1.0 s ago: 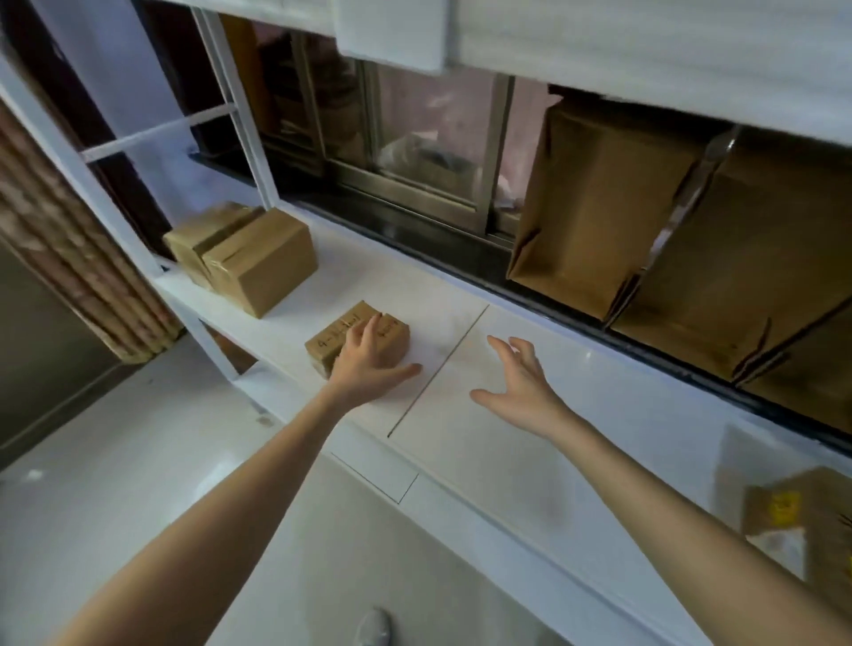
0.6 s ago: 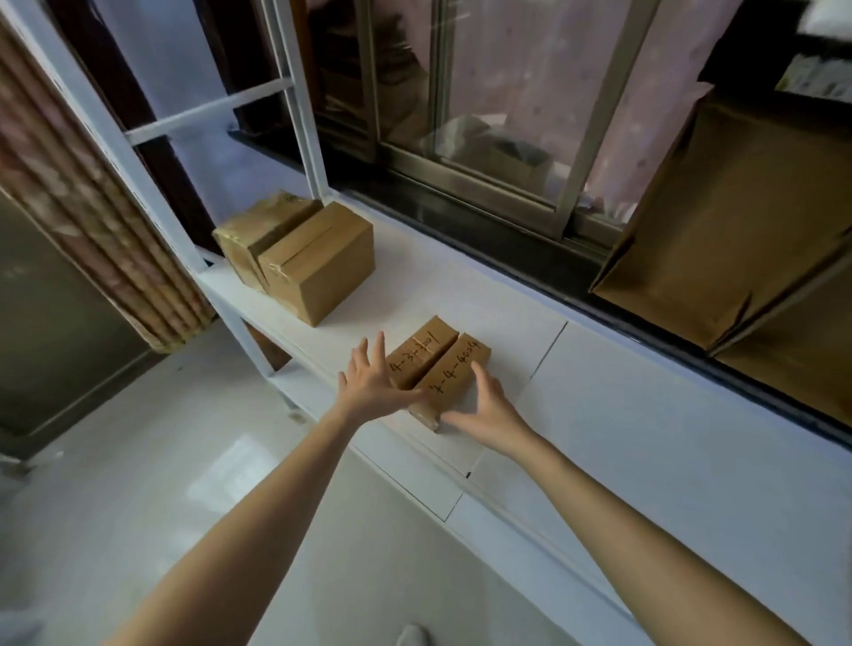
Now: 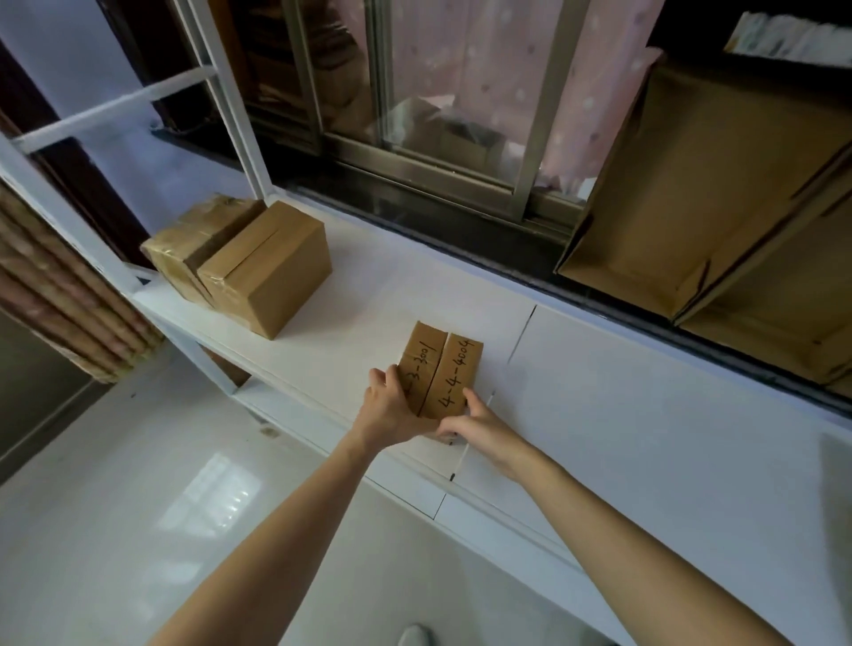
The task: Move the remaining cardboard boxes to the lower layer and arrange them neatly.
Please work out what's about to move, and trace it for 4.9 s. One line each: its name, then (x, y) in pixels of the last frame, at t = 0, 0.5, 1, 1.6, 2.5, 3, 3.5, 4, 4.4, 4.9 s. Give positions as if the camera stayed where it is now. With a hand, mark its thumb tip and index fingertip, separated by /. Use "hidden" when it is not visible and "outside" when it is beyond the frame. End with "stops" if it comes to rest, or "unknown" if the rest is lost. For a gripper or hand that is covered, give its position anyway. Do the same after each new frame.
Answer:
small cardboard box marked 4-3-3001: (419, 366) (647, 423) (830, 567) (840, 576) (809, 585) stops
small cardboard box marked 4-4-4004: (454, 376) (693, 446) outside outside outside stops
worn taped cardboard box: (197, 245) (197, 245) (197, 245) (197, 245) (197, 245) (197, 245) (197, 245) (197, 245) (206, 236) (231, 246)
plain brown cardboard box: (268, 268) (268, 268) (268, 268) (268, 268) (268, 268) (268, 268) (268, 268) (268, 268) (285, 270) (319, 276)
left hand: (442, 422)/(401, 374) (696, 504)/(620, 426) outside/(801, 570) outside/(809, 574) (546, 392)/(492, 297) (255, 300)/(209, 227) (208, 262)/(159, 211) (186, 250)/(154, 203) (203, 263)/(175, 218) (219, 241)/(208, 231)
right hand: (432, 431)/(450, 389) (690, 511)/(695, 462) outside outside (587, 395)/(615, 324) (314, 296)/(355, 233) (258, 256)/(300, 205) (208, 253)/(269, 226) (206, 263)/(276, 239) (249, 270)/(315, 239)

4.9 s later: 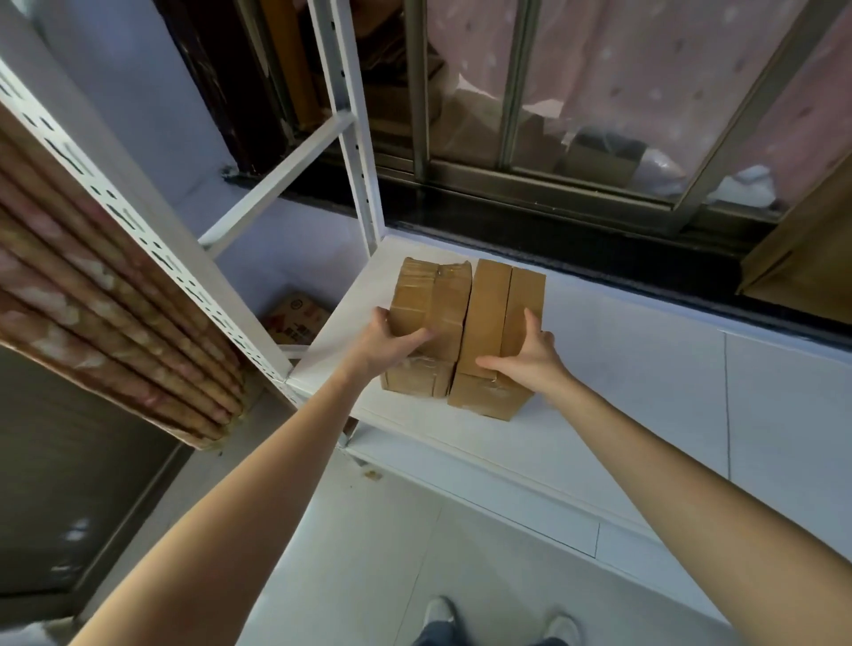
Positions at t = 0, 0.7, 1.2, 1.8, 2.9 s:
worn taped cardboard box: (427, 324) (829, 371) outside outside outside
plain brown cardboard box: (499, 336) outside outside outside outside
left hand: (437, 328)/(393, 309) outside/(765, 329) outside outside outside
right hand: (476, 357)/(528, 306) outside outside outside outside

